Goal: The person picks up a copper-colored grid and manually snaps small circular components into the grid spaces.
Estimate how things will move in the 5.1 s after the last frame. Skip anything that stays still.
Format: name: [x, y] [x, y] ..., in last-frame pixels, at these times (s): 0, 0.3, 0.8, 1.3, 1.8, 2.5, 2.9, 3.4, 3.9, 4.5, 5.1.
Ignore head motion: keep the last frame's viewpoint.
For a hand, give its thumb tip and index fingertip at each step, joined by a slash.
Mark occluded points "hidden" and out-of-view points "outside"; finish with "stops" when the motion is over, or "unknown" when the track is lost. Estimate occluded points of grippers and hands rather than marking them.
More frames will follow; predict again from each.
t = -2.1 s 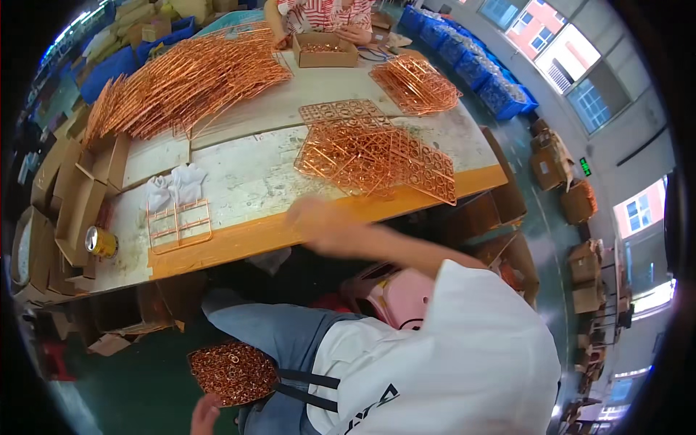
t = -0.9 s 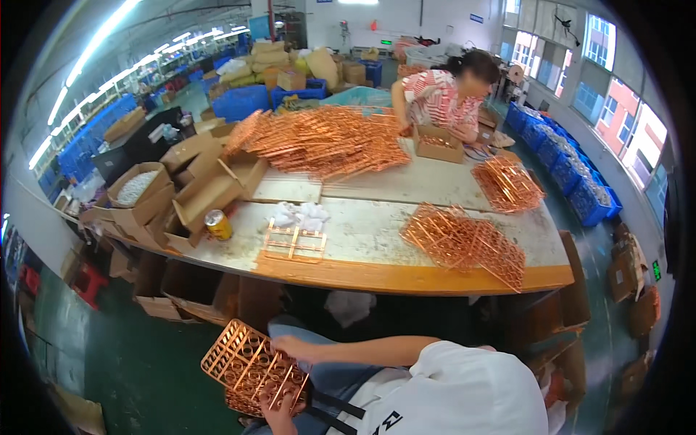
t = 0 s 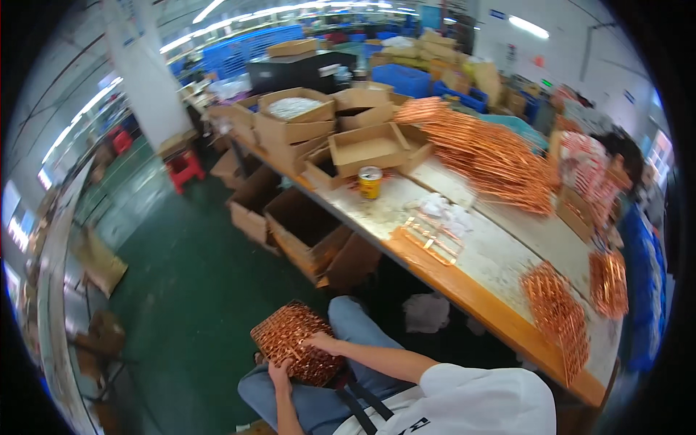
right hand: [303, 343]/[305, 345] [303, 340]/[307, 340] [310, 347]/[307, 339] [310, 343]/[305, 338] [312, 337]/[306, 338] [310, 327]/[307, 331] [309, 334]/[310, 341] [306, 348]/[308, 348] [304, 341]/[312, 345] [307, 344]/[311, 349] [305, 351]/[311, 350]

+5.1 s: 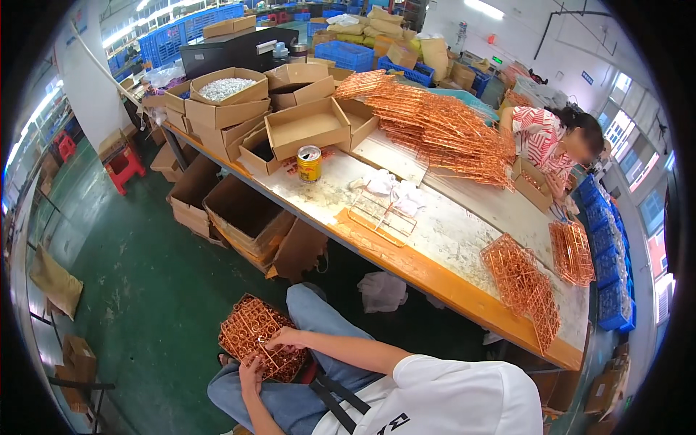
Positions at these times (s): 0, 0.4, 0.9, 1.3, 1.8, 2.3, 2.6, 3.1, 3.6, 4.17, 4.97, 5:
copper-colored plastic grid: [258, 334] [257, 334] [256, 334] [258, 336] [258, 336] [260, 337] [261, 348] [267, 347] [269, 355] [275, 355] [267, 346] [268, 345]
left hand: [256, 358]/[255, 355] [249, 357]/[252, 355] [246, 353]/[250, 353] [251, 354]/[250, 354] [237, 354]/[245, 362] [237, 355]/[248, 365] [234, 356]/[242, 357] [257, 355]/[254, 349] [257, 358]/[256, 353] [250, 355]/[258, 355] [263, 352]/[265, 357] [263, 351]/[266, 355]
right hand: [265, 349]/[271, 347] [265, 342]/[272, 341] [265, 345]/[272, 346] [272, 341]/[270, 344] [263, 324]/[267, 336] [264, 321]/[267, 332] [262, 337]/[263, 340] [266, 339]/[267, 338] [263, 329]/[268, 336] [268, 332]/[272, 333] [265, 325]/[274, 331] [266, 323]/[276, 329]

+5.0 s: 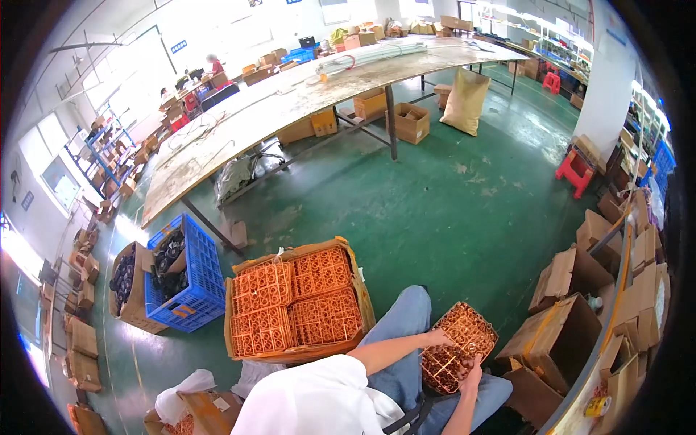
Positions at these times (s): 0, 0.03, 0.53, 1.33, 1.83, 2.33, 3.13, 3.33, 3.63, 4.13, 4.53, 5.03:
copper-colored plastic grid: [457, 350] [458, 351] [454, 349] [448, 365] [449, 368] [447, 368] [447, 365] [447, 368] [450, 363] [443, 363] [448, 355] [427, 374]
left hand: [451, 344]/[445, 345] [453, 345]/[447, 346] [456, 329]/[452, 336] [457, 336]/[444, 346] [453, 344]/[450, 346] [456, 346]/[451, 345] [458, 345]/[458, 341] [456, 347]/[458, 343] [456, 348]/[461, 344] [452, 338]/[453, 341] [458, 331]/[454, 333] [438, 352]/[430, 357]
right hand: [479, 353]/[470, 360] [480, 355]/[472, 363] [487, 356]/[477, 361] [479, 357]/[474, 361] [471, 359]/[469, 363] [467, 357]/[467, 362] [476, 354]/[469, 359] [472, 356]/[466, 359] [467, 362]/[467, 358] [466, 359]/[466, 357] [467, 352]/[468, 352] [447, 370]/[448, 370]

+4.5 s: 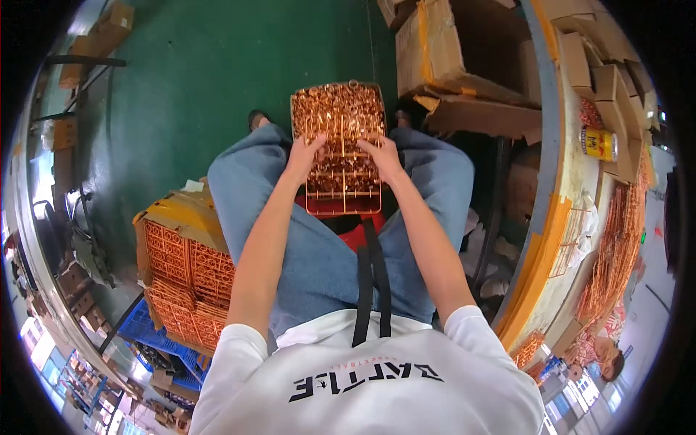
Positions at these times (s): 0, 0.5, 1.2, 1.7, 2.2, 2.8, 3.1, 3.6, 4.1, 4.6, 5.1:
copper-colored plastic grid: [343, 165] [347, 194] [344, 202] [345, 199] [348, 195] [341, 183] [341, 171] [313, 144] [296, 140] [305, 137] [306, 137]
left hand: [324, 134]/[323, 138] [332, 166]/[332, 176] [303, 184]/[319, 191] [306, 185]/[316, 196] [304, 178]/[316, 191] [312, 150]/[329, 157] [309, 139]/[326, 139] [271, 124]/[286, 117] [254, 128]/[268, 121] [265, 121]/[280, 116] [267, 122]/[282, 115]
right hand: [361, 142]/[361, 139] [362, 170]/[363, 167] [358, 175]/[357, 175] [360, 172]/[360, 171] [364, 169]/[364, 168] [355, 168]/[355, 164] [360, 146]/[359, 139] [366, 115]/[362, 119] [382, 82]/[382, 85] [376, 91]/[380, 91] [374, 101]/[377, 88]

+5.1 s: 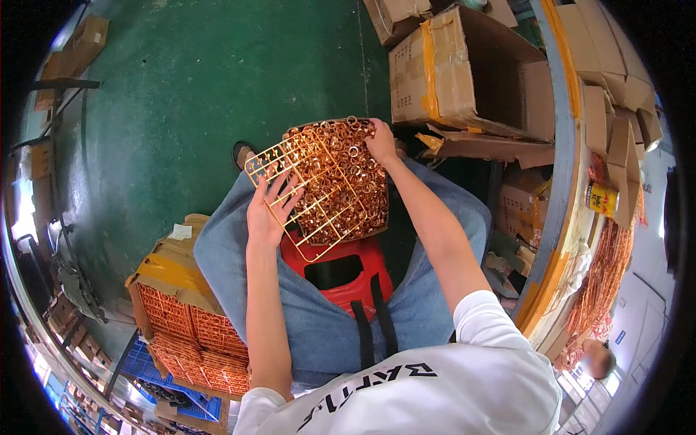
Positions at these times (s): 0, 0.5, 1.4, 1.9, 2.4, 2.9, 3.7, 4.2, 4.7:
copper-colored plastic grid: [306, 195] [305, 194] [306, 196] [309, 194] [311, 192] [303, 196] [309, 190] [334, 184] [538, 342]
right hand: [369, 136]/[372, 120] [371, 139]/[368, 125] [377, 134]/[375, 118] [378, 136]/[375, 119] [380, 144]/[383, 124] [367, 155]/[374, 132] [377, 163]/[377, 140] [387, 188]/[363, 194] [529, 366]/[536, 347]

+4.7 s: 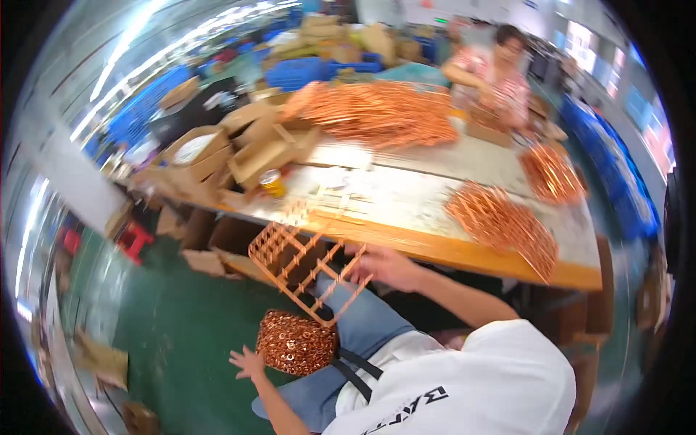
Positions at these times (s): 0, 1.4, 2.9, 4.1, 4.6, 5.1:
copper-colored plastic grid: [310, 272] [517, 224] hidden hidden hidden hidden
left hand: [257, 352]/[245, 352] [273, 351]/[266, 354] [272, 367]/[267, 365] [273, 365]/[266, 361] [260, 369]/[264, 369] [253, 369]/[263, 373]
right hand: [359, 262]/[350, 255] [509, 200]/[511, 187] [284, 336]/[280, 336] [279, 342]/[278, 344] [287, 349]/[282, 352] [278, 340]/[281, 345]

